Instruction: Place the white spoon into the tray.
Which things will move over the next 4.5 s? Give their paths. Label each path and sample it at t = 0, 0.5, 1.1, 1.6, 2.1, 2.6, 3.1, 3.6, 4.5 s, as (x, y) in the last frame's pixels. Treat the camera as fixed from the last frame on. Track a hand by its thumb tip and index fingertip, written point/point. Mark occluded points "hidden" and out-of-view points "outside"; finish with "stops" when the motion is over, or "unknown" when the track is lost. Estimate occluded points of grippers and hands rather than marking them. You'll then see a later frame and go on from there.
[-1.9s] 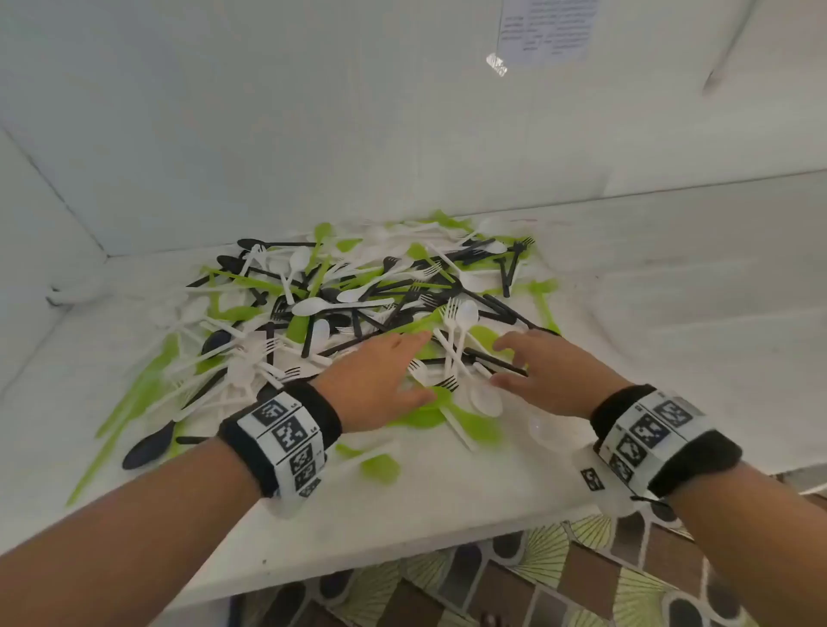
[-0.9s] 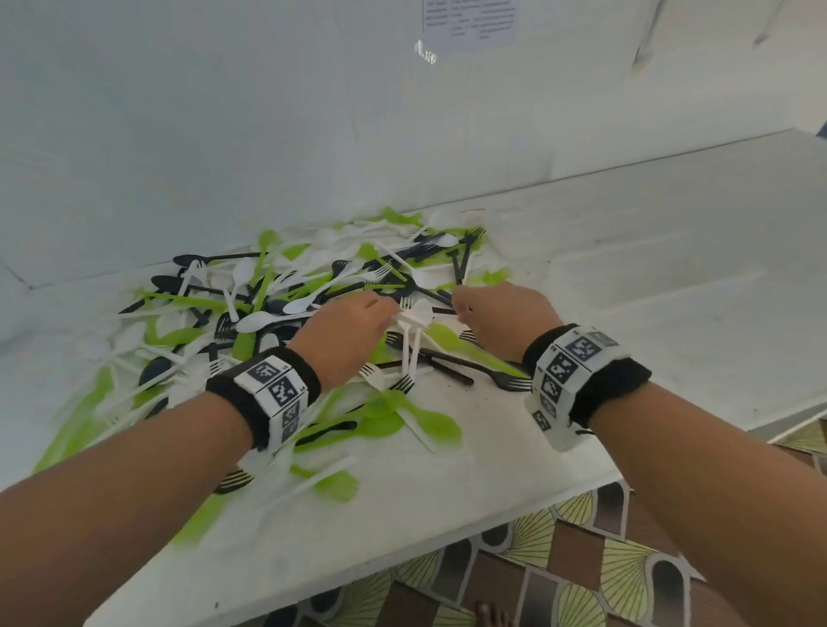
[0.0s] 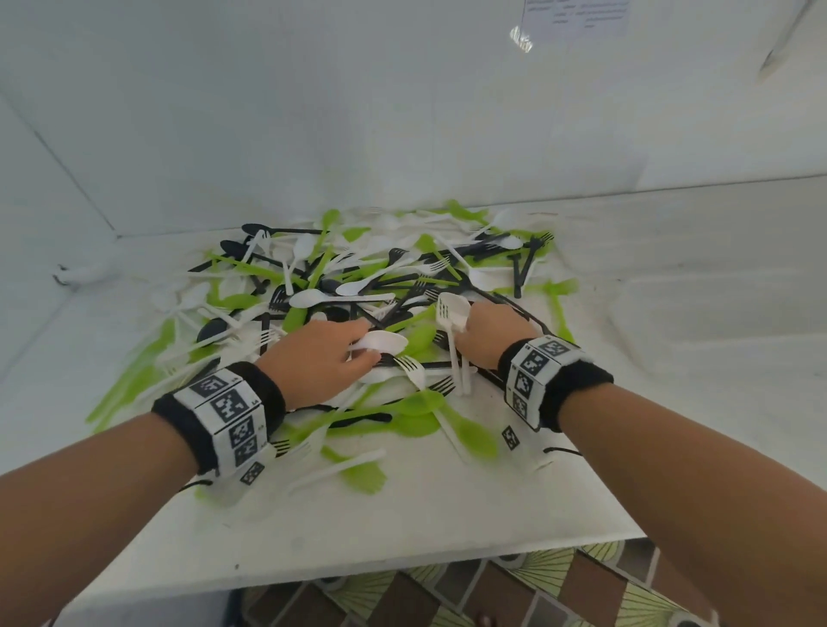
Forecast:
bunch of white plastic spoons: (377, 343) (309, 364) (289, 465) (312, 480) (265, 404) (292, 349) (197, 350) (217, 353) (227, 367)
bunch of white plastic spoons: (454, 312) (380, 288) (314, 356) (302, 342) (359, 301) (354, 345) (315, 268) (256, 308) (250, 323)
left hand: (379, 349)/(349, 359) (306, 373)/(280, 386) (274, 476)/(274, 454) (281, 486)/(293, 462) (280, 420)/(255, 432) (303, 374)/(282, 313) (209, 363)/(201, 367) (235, 369)/(219, 387) (248, 391)/(224, 409)
right hand: (464, 330)/(474, 331) (378, 303)/(392, 319) (315, 385)/(333, 382) (319, 343)/(338, 358) (365, 318)/(373, 327) (379, 365)/(387, 356) (316, 280)/(330, 285) (264, 323)/(278, 330) (256, 338)/(275, 337)

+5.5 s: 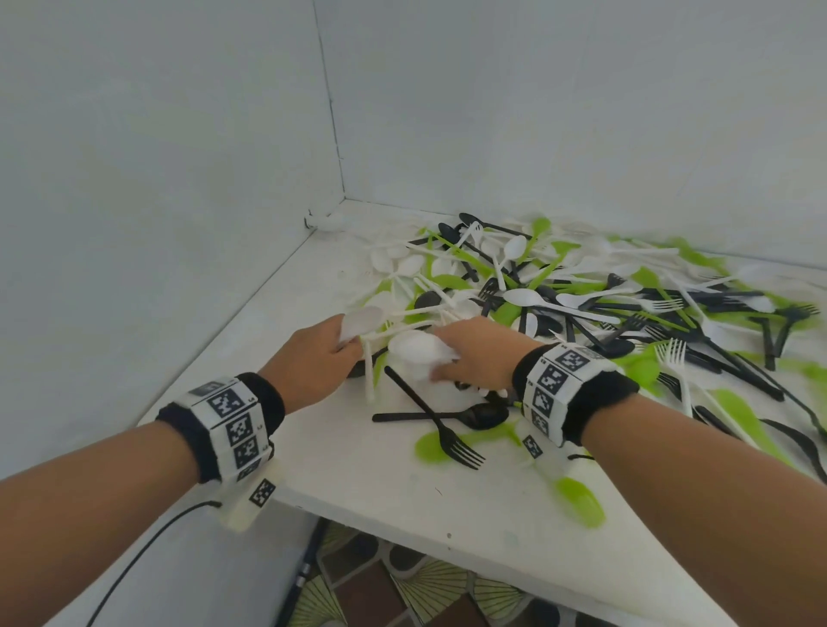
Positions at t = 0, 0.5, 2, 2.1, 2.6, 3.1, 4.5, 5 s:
bunch of white plastic spoons: (359, 323) (355, 294) (466, 284) (480, 283) (539, 312) (549, 281) (555, 259) (580, 241)
bunch of white plastic spoons: (423, 349) (475, 243) (552, 271) (564, 278) (632, 294) (660, 293) (637, 240) (715, 269)
left hand: (356, 338)/(352, 347) (363, 309)/(349, 314) (458, 292)/(457, 295) (463, 295)/(464, 298) (529, 317)/(517, 321) (541, 291)/(529, 293) (574, 282)/(543, 289) (578, 268)/(558, 261)
right hand: (430, 371)/(421, 346) (470, 250)/(467, 249) (545, 284)/(539, 299) (556, 290)/(552, 302) (623, 311)/(618, 316) (645, 307)/(643, 316) (621, 256)/(634, 263) (693, 289)/(695, 308)

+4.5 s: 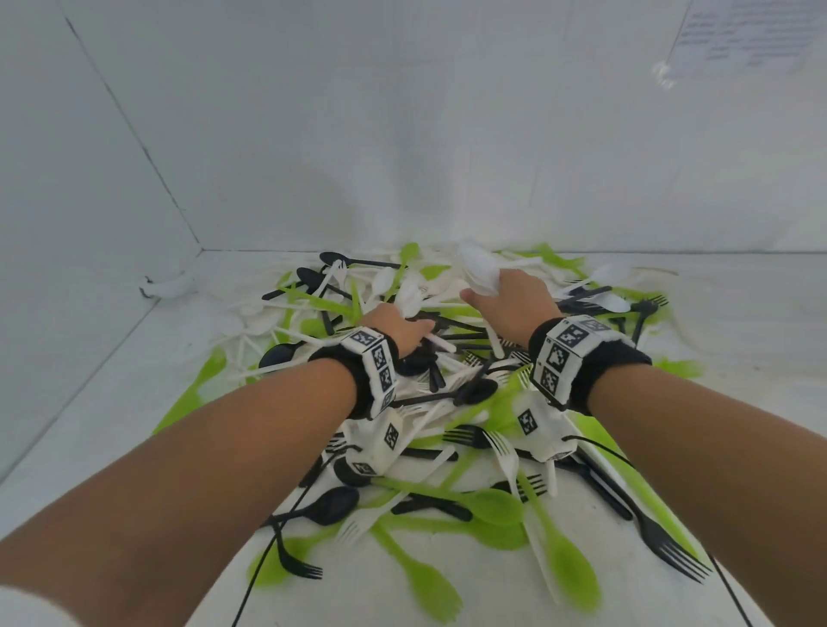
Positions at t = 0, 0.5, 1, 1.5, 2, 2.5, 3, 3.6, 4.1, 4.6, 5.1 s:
bunch of white plastic spoons: (408, 297) (424, 278) (543, 364) (549, 429) (518, 358) (499, 349) (484, 337) (489, 341) (489, 348) (478, 331) (483, 342)
bunch of white plastic spoons: (479, 269) (553, 289) (641, 357) (617, 404) (592, 398) (616, 335) (556, 348) (583, 341) (567, 349) (559, 353) (580, 352)
left hand: (431, 319)/(403, 331) (425, 308)/(408, 302) (537, 388)/(522, 387) (545, 499)/(520, 440) (521, 379)/(518, 372) (506, 366)/(508, 369) (522, 332)/(528, 361) (528, 356)/(531, 373) (511, 359)/(517, 376) (479, 353)/(493, 358) (488, 371)/(498, 371)
right hand: (465, 289)/(483, 291) (536, 313)/(544, 330) (630, 387)/(650, 386) (599, 439)/(642, 443) (576, 436)/(616, 435) (584, 353)/(583, 347) (525, 369)/(513, 372) (536, 344)/(533, 356) (526, 341)/(532, 358) (523, 343)/(534, 356) (552, 336)/(552, 350)

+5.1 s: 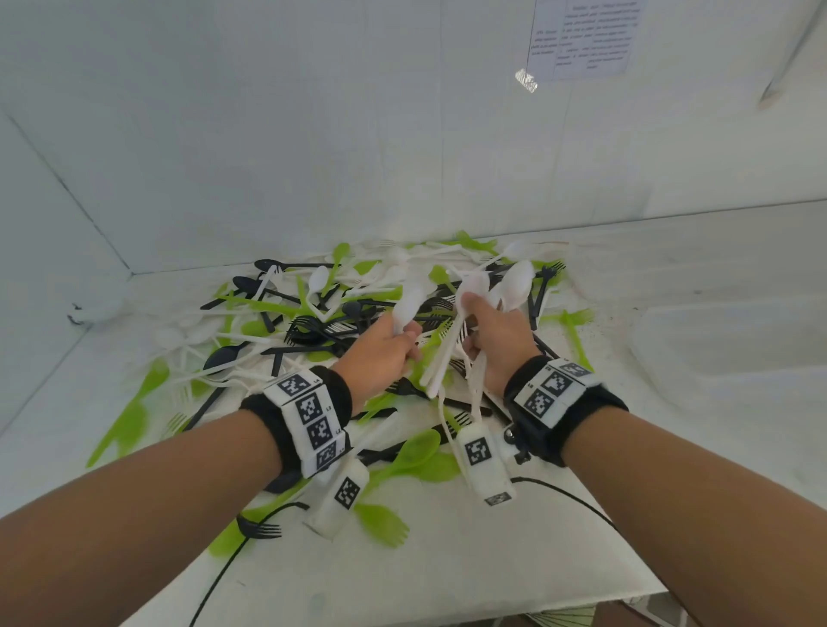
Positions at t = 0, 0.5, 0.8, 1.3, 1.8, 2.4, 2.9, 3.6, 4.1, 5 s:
bunch of white plastic spoons: (404, 310) (396, 313) (415, 313) (416, 325) (393, 325) (399, 326) (363, 319) (371, 329) (384, 326) (379, 332)
bunch of white plastic spoons: (486, 308) (485, 309) (475, 304) (467, 295) (447, 298) (418, 296) (395, 308) (435, 294) (396, 294) hidden
left hand: (412, 334)/(421, 334) (423, 320)/(419, 307) (419, 283)/(432, 304) (420, 312)/(445, 320) (405, 318)/(413, 305) (414, 309)/(413, 307) (364, 313)/(367, 298) (368, 305)/(372, 290) (380, 287)/(375, 287) (376, 281)/(353, 286)
right hand: (462, 298)/(464, 310) (461, 299)/(462, 310) (434, 300)/(436, 305) (420, 296)/(418, 298) (408, 295)/(408, 303) (404, 320)/(387, 316) (400, 335)/(380, 305) (421, 307)/(405, 301) (407, 307)/(398, 281) (382, 311)/(391, 291)

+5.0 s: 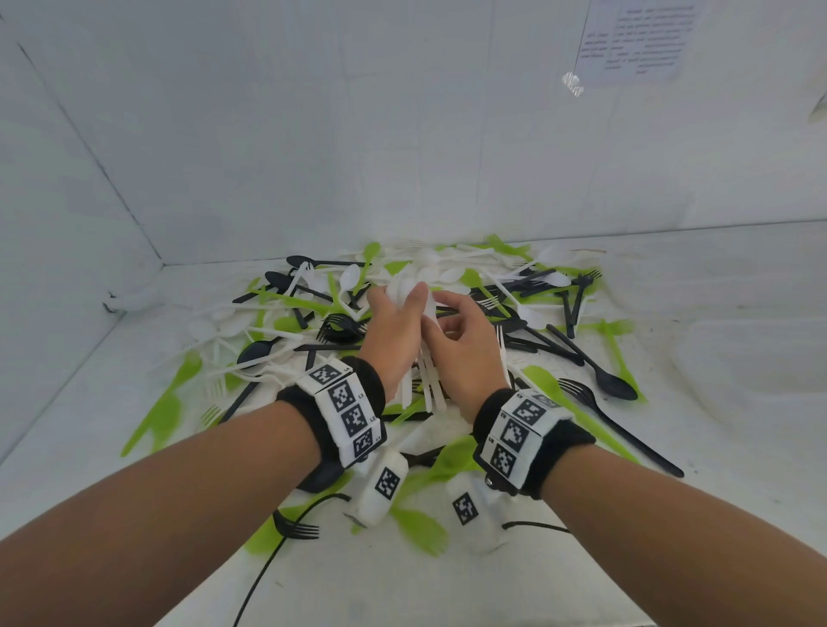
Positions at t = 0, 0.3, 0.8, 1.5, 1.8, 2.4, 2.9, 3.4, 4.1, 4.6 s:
bunch of white plastic spoons: (419, 334) (411, 336) (411, 336) (412, 332) (403, 332) (391, 335) (389, 304) (539, 320) (759, 360) (753, 356)
left hand: (419, 281)/(392, 286) (429, 294)/(394, 288) (417, 297)/(416, 292) (412, 310)/(418, 295) (403, 289)/(397, 279) (398, 264)/(388, 280) (390, 277)/(394, 278) (537, 322)/(542, 312) (736, 366)/(737, 354) (706, 347)/(720, 335)
right hand: (425, 312)/(434, 292) (422, 322)/(423, 305) (425, 316)/(425, 294) (421, 313)/(417, 296) (409, 315)/(408, 318) (402, 317)/(378, 294) (407, 344)/(395, 310) (573, 327)/(562, 309) (792, 372)/(763, 357) (777, 361)/(780, 363)

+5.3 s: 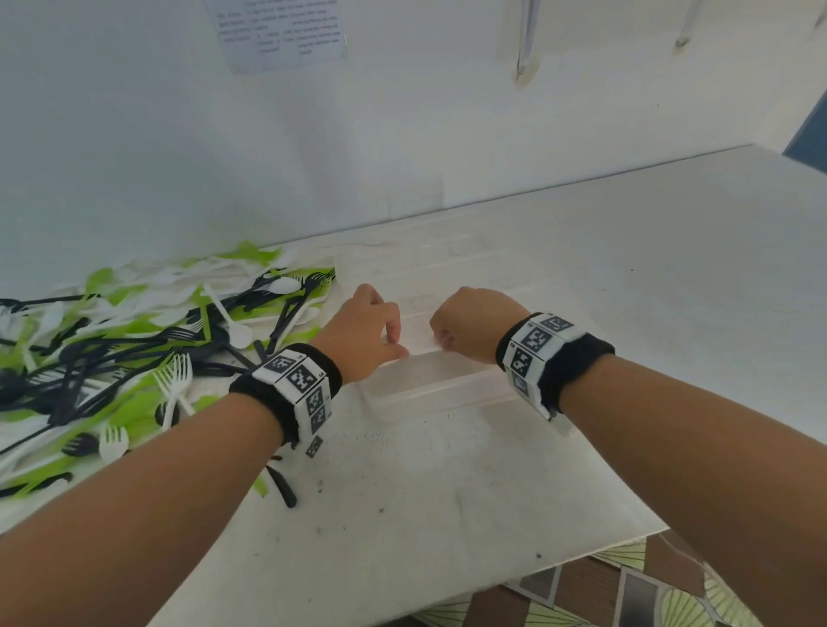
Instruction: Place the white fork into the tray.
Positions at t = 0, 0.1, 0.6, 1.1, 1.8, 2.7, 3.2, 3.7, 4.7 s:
white plastic spoon: (283, 286) (283, 286) (283, 286) (283, 286) (280, 281) (229, 266) (236, 264) (292, 250) (235, 283)
white plastic spoon: (238, 332) (238, 332) hidden hidden hidden hidden hidden (228, 283) (173, 303)
left hand: (408, 351)/(392, 341) (409, 347)/(389, 341) (261, 331)/(244, 284) (170, 346)/(175, 308) (207, 341)/(227, 330) (186, 342)/(192, 355) (205, 339)/(214, 335) (209, 288)/(203, 296) (148, 303)/(141, 310)
right hand: (456, 328)/(457, 341) (446, 335)/(455, 343) (267, 297)/(307, 267) (189, 338)/(241, 306) (266, 319)/(262, 312) (218, 280)/(220, 288) (206, 245)/(208, 247) (283, 260)/(284, 269) (253, 286)/(248, 289)

